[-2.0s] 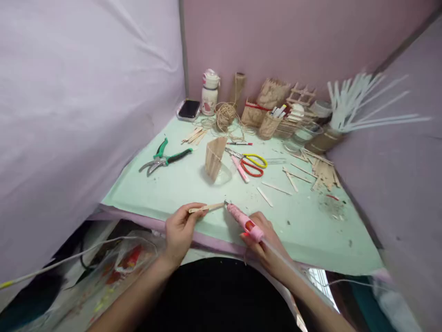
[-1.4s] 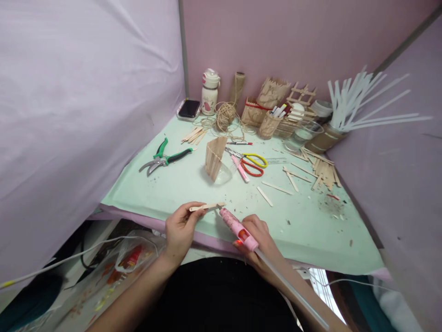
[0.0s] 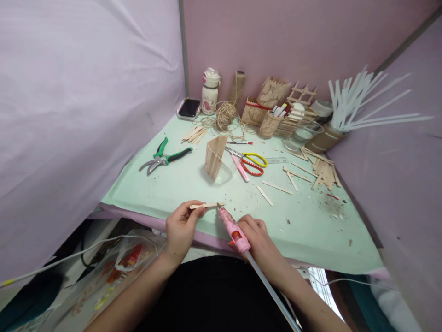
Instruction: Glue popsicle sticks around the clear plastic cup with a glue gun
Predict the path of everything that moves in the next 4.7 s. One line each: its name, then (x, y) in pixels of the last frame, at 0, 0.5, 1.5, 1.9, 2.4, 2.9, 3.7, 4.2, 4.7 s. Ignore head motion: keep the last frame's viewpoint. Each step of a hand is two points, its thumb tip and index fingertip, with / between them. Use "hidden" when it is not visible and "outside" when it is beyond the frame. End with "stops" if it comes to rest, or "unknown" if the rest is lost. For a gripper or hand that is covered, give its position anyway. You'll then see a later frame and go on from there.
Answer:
pink hot glue gun: (235, 232) (235, 232) (239, 230) (238, 228) (238, 229) (235, 233) (238, 230) (233, 232) (256, 215)
right hand: (233, 237)/(234, 240) (233, 238)/(234, 241) (239, 234)/(240, 239) (239, 231)/(240, 239) (239, 233)/(239, 239) (233, 238)/(235, 243) (240, 233)/(240, 240) (230, 239)/(233, 243) (250, 221)/(239, 218)

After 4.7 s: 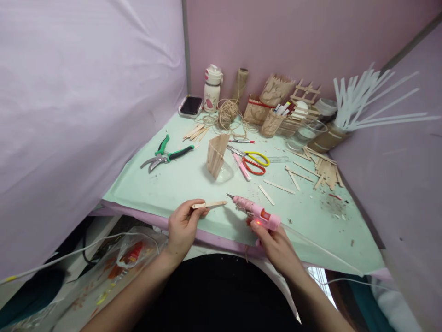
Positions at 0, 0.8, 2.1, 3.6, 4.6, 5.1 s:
pink hot glue gun: (258, 214) (245, 216) (251, 214) (251, 218) (255, 215) (255, 215)
wooden popsicle stick: (210, 205) (210, 206) (211, 205) (218, 208) stops
left hand: (202, 206)/(202, 201) (202, 207)/(205, 203) (202, 208)/(204, 203) (207, 218)/(214, 213) stops
right hand: (251, 220)/(241, 216) (242, 220)/(237, 232) (247, 217)/(240, 224) (248, 220)/(247, 238) (251, 217)/(250, 234) (251, 217)/(249, 234)

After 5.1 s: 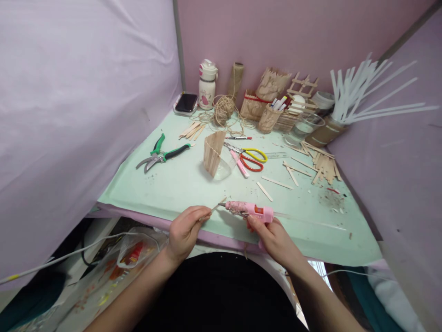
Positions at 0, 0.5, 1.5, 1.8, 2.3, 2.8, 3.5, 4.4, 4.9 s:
pink hot glue gun: (252, 212) (254, 209) (315, 215) (313, 220) (309, 214) stops
wooden popsicle stick: (216, 207) (217, 206) (205, 192) (202, 181) (213, 177) (215, 171) (213, 173) (214, 174) (217, 173)
clear plastic cup partly covered with popsicle sticks: (216, 155) (216, 155) (216, 155) (216, 155) (216, 155) (216, 155) (220, 163) (223, 167) (224, 167)
left hand: (205, 217)/(212, 212) (205, 216)/(212, 212) (198, 196)/(203, 191) (206, 180)/(209, 178) (211, 181)/(218, 170) (182, 139)/(188, 127) (205, 159)/(217, 163) (210, 159)/(211, 164) (212, 159)/(212, 164)
right hand: (249, 215)/(247, 232) (251, 210)/(246, 223) (311, 221)/(322, 227) (305, 219)/(322, 220) (212, 176)/(215, 181) (237, 165)/(236, 173) (225, 162)/(230, 174) (230, 162)/(236, 174) (230, 163)/(235, 173)

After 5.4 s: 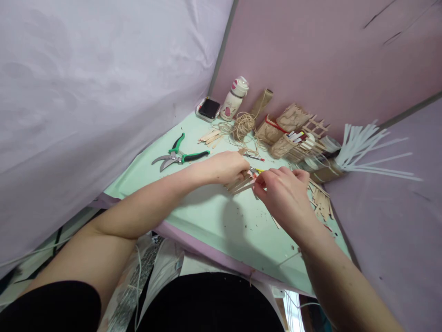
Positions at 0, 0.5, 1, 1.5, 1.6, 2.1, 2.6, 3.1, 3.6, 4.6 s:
right hand: (261, 179)/(262, 191) (261, 177)/(261, 189) (259, 177)/(260, 188) (259, 178)/(260, 188) (259, 179)/(259, 188) (249, 192)/(249, 172) (244, 188)/(245, 176) (241, 190)/(243, 177) (243, 187)/(244, 178) (242, 185)/(242, 180)

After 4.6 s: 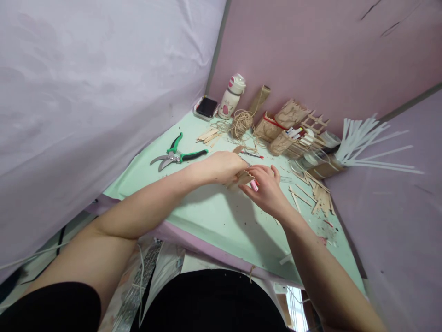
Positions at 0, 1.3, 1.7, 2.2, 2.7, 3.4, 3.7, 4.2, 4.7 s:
wooden popsicle stick: (243, 182) (242, 186) (251, 176) (262, 176) (264, 176) (265, 176) (265, 177) (265, 184) (262, 186)
clear plastic cup partly covered with popsicle sticks: (239, 178) (237, 173) (248, 168) (261, 172) (264, 172) (265, 172) (265, 173) (267, 178) (266, 179)
left hand: (235, 176)/(237, 177) (220, 180)/(228, 144) (241, 185)/(248, 161) (259, 185)/(263, 163) (263, 185)/(270, 160) (264, 185)/(266, 168) (261, 186)/(263, 167) (260, 192)/(264, 168) (254, 194)/(260, 169)
right hand: (241, 183)/(241, 178) (242, 194)/(258, 169) (243, 190)/(259, 166) (258, 187)/(264, 168) (259, 186)/(263, 169) (259, 191)/(263, 171) (264, 189)/(266, 173) (267, 188)/(268, 178) (267, 192)/(270, 176)

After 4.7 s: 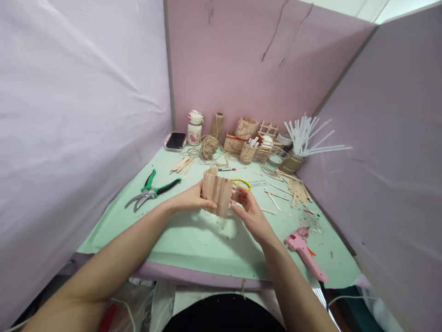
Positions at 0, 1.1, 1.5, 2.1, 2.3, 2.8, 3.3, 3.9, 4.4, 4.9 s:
wooden popsicle stick: (227, 199) (218, 187) hidden hidden hidden hidden hidden hidden hidden hidden
wooden popsicle stick: hidden hidden hidden hidden hidden (297, 187) (261, 219) (252, 231) (230, 244) (208, 236)
left hand: (219, 209)/(225, 184) (208, 215)/(209, 172) (213, 212)/(211, 171) (212, 205)/(210, 170) (211, 204)/(208, 167) (196, 165)/(190, 154) (254, 243)/(248, 234) (240, 247)/(238, 239) (226, 252)/(228, 247) (204, 238)/(204, 234)
right hand: (231, 203)/(234, 188) (243, 210)/(248, 193) (286, 208)/(283, 203) (284, 194)/(286, 191) (273, 193)/(275, 189) (291, 187)/(293, 194) (263, 212)/(257, 218) (260, 219)/(259, 225) (248, 231)/(237, 234) (298, 250)/(307, 248)

